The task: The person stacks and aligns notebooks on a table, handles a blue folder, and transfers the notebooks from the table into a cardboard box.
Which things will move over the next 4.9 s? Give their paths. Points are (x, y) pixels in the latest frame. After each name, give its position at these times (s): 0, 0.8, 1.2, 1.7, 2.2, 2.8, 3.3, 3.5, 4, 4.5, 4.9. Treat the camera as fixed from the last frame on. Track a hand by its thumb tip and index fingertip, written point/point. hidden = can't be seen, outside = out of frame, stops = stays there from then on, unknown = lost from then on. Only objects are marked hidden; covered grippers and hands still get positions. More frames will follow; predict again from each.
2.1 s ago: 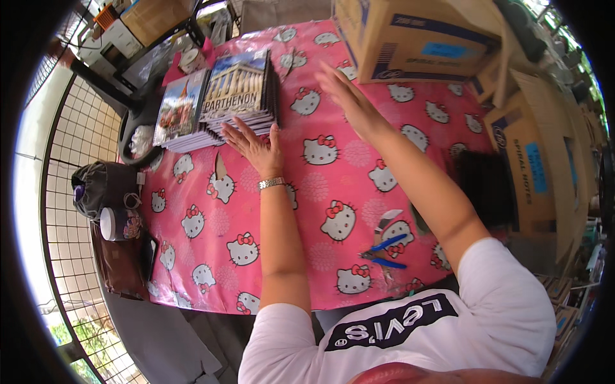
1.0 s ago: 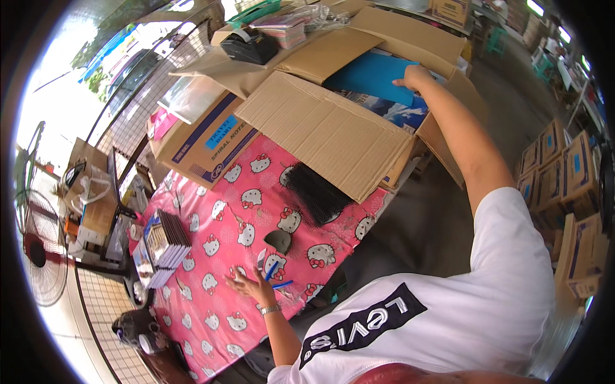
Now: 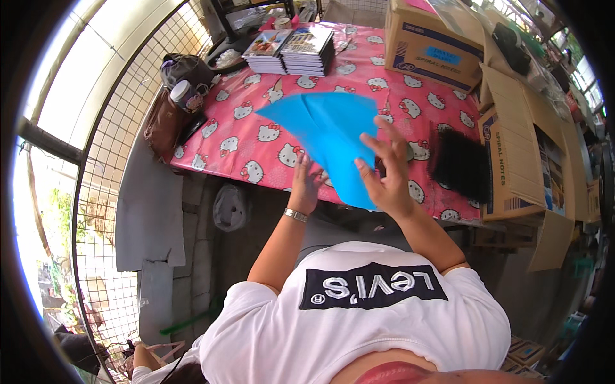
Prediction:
blue paper folder: (332, 139) (350, 135) (362, 77) (388, 38) (375, 138) (358, 121) (286, 172) (273, 164) (246, 151) (213, 159) (200, 157)
left hand: (309, 157)/(305, 151) (298, 149)/(292, 145) (313, 107)/(301, 100) (384, 64)/(380, 50) (355, 149)/(358, 141) (284, 154)/(303, 150) (234, 177)/(247, 167) (210, 172)/(214, 168) (202, 145)/(190, 133) (194, 135)/(184, 129) (184, 121)/(179, 121)
right hand: (366, 157)/(368, 132) (392, 143)/(396, 122) (402, 90)/(400, 75) (424, 70)/(426, 62) (411, 153)/(411, 145) (375, 156)/(370, 144) (317, 162)/(310, 144) (300, 151)/(296, 129) (252, 170)/(247, 155) (223, 175)/(211, 166) (198, 173)/(189, 165)

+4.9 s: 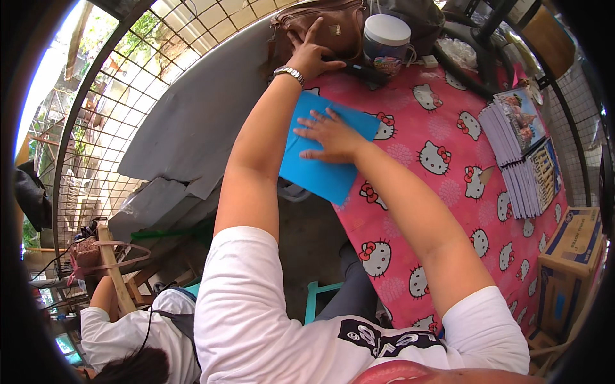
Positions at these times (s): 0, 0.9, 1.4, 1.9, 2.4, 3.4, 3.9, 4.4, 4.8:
blue paper folder: (325, 146) (312, 103) (312, 117) stops
left hand: (343, 65)/(334, 54) (321, 113)/(303, 91) (360, 168)/(346, 135) (416, 314)/(434, 289) (415, 304)/(431, 284) (419, 299)/(426, 278) unknown
right hand: (303, 156)/(298, 128) (420, 275)/(426, 259) (425, 318)/(433, 305) unknown

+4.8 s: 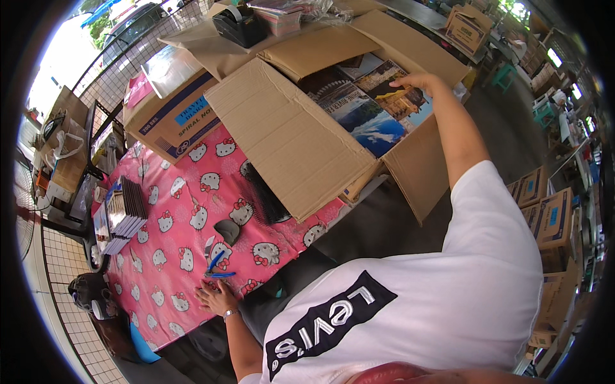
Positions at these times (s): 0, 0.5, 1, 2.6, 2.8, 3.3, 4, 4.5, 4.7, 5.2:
thick stack of unbound notebooks: (397, 94) (400, 88) (392, 88) (196, 321) (197, 321) (220, 275) (188, 289) (181, 285) (167, 285) (223, 281)
blue-handled pliers: (216, 268) (216, 268) (216, 268) (216, 268) (216, 268) (216, 268) (216, 268) (216, 268) (215, 267) (210, 234)
left hand: (219, 281)/(201, 281) (217, 279)/(199, 280) (218, 281)/(200, 281) (188, 313)/(186, 285) (185, 314)/(181, 285) (203, 297)/(204, 267) (194, 312)/(174, 304) (179, 298)/(165, 298) (166, 302)/(150, 300) (213, 279)/(207, 265)
right hand: (390, 87)/(400, 80) (395, 76)/(400, 76) (393, 84)/(403, 77) (380, 102)/(398, 94) (396, 87)/(403, 71) (185, 266)/(186, 258) (193, 292)/(164, 269) (202, 290)/(174, 266) (231, 269)/(210, 257) (224, 186)/(216, 156)

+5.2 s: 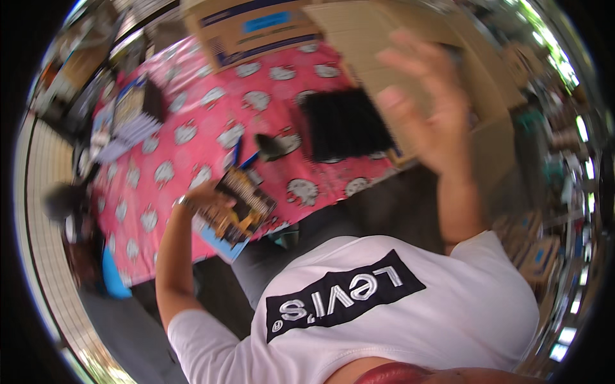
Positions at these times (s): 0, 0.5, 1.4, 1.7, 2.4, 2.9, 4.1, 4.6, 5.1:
thick stack of unbound notebooks: (234, 211) (236, 206) (247, 210) (242, 208) (239, 209) (239, 209) (239, 209) (244, 210) (250, 210)
thin stack of unbound notebooks: hidden (461, 99) (472, 95) (469, 97) (508, 56) (289, 167) (241, 212) stops
left hand: (231, 206)/(225, 188) (237, 200)/(236, 176) (245, 204)/(241, 182) (240, 203)/(236, 170) (270, 134)/(272, 104) (274, 183)/(264, 168) (239, 232)/(242, 220) (240, 230)/(249, 213) (243, 224)/(250, 213)
right hand: (385, 86)/(386, 54) (464, 88)/(469, 92) (464, 85)/(466, 88) (459, 84)/(460, 92) (520, 32)/(524, 26) (265, 166)/(282, 123) (224, 178)/(223, 159) (206, 182)/(231, 190) (212, 177)/(226, 197)

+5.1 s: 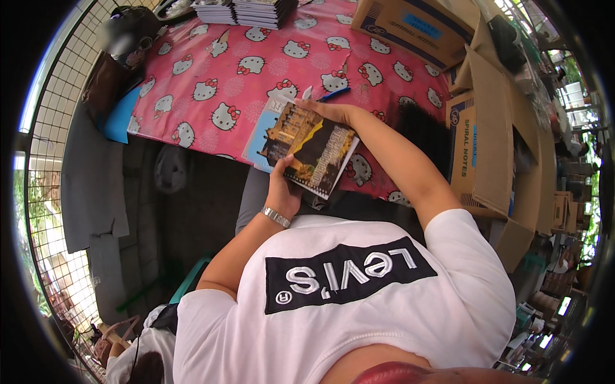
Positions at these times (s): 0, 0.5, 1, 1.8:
thick stack of unbound notebooks: (300, 151) (234, 123) (292, 141) (301, 179)
thin stack of unbound notebooks: (303, 144) (273, 156) (288, 169) (302, 190)
left hand: (290, 157)/(299, 153) (251, 174)/(234, 146) (301, 190)/(310, 180) (299, 128)/(323, 113)
right hand: (295, 99)/(285, 125) (295, 131)/(263, 66) (327, 79)/(300, 69) (410, 107)/(402, 96)

